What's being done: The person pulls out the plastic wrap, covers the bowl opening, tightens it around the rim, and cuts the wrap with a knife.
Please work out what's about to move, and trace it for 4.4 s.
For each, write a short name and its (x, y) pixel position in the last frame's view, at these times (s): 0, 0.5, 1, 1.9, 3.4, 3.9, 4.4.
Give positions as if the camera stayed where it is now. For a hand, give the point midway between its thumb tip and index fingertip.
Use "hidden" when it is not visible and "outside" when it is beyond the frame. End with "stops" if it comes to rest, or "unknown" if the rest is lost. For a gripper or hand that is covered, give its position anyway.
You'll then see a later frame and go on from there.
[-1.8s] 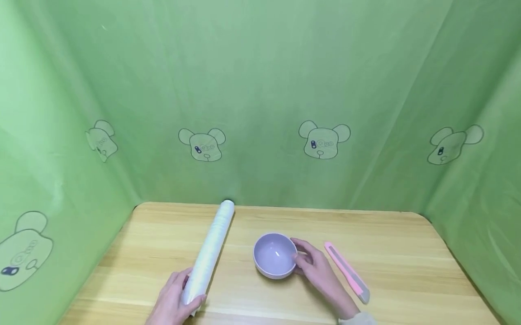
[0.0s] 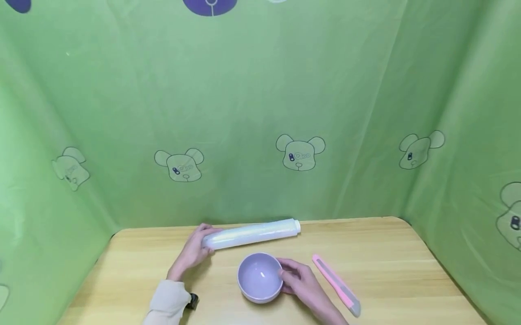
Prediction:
roll of plastic wrap: (251, 235) (260, 233) stops
left hand: (229, 239) (238, 234) (238, 234) (238, 233) (244, 227) stops
right hand: (289, 264) (287, 263) (294, 247) (308, 227) (308, 221) stops

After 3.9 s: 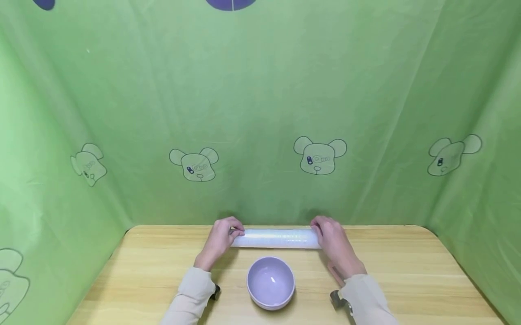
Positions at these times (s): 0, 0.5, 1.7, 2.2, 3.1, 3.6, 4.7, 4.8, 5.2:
roll of plastic wrap: (275, 238) (276, 239) (276, 242) (275, 245) (275, 246) stops
left hand: (257, 230) (257, 231) (256, 224) (255, 220) (253, 228) (252, 226) (247, 213) (246, 212) (245, 204)
right hand: (324, 226) (325, 226) (325, 226) (326, 222) (327, 219) (327, 218) (330, 207) (330, 205) (331, 195)

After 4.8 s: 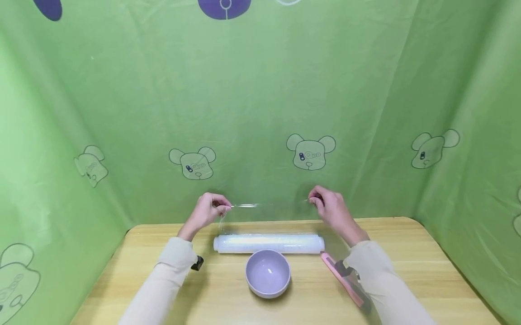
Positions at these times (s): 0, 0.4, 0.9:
left hand: (243, 207) (242, 200) (241, 192)
right hand: (322, 199) (322, 189) (324, 181)

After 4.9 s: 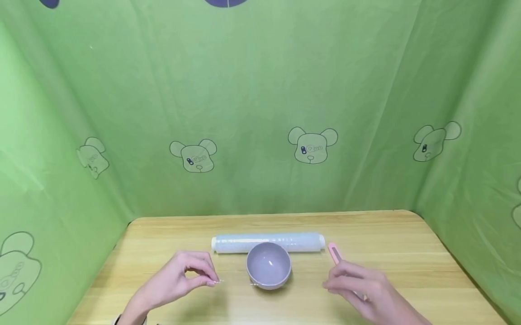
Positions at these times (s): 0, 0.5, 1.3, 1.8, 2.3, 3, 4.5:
left hand: (230, 281) (231, 297) (236, 313) (239, 315) (242, 308) (243, 287) (260, 265)
right hand: (340, 288) (339, 303) (332, 318) (331, 323) (328, 311) (320, 285) (303, 268)

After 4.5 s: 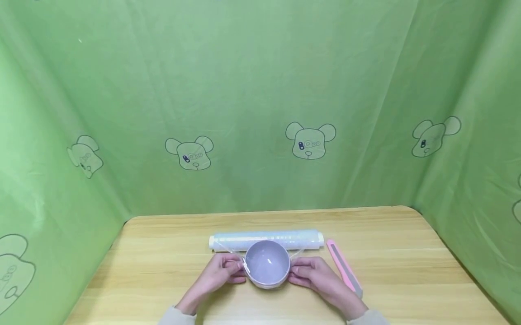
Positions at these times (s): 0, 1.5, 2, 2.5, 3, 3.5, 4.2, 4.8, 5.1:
roll of plastic wrap: (266, 240) (266, 240) (266, 240) (264, 240) (269, 241) (282, 252) (289, 263) stops
small purple bowl: (267, 264) (267, 264) (267, 265) (266, 264) (260, 261) (256, 256) (259, 250) stops
left hand: (258, 263) (260, 262) (260, 264) (262, 262) (253, 254) (251, 242) (259, 226) (263, 244) (261, 246)
right hand: (302, 266) (302, 264) (306, 235) (299, 229) (303, 235) (312, 257) (303, 268) (303, 242) (302, 239)

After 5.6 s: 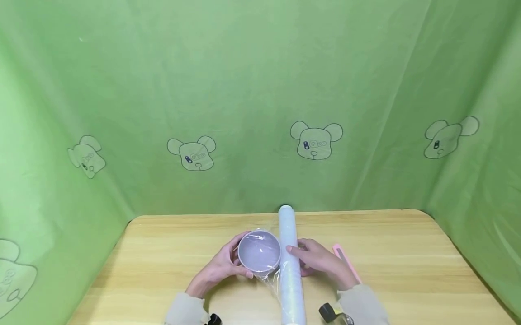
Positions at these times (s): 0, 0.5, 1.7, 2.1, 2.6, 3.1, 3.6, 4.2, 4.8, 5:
roll of plastic wrap: (290, 265) (291, 263) (301, 259) (302, 260) (305, 260) (306, 263) stops
right hand: (304, 244) (304, 243) (306, 234) (310, 236) (314, 238) (315, 241) (314, 243) (317, 239) (322, 235) (335, 232)

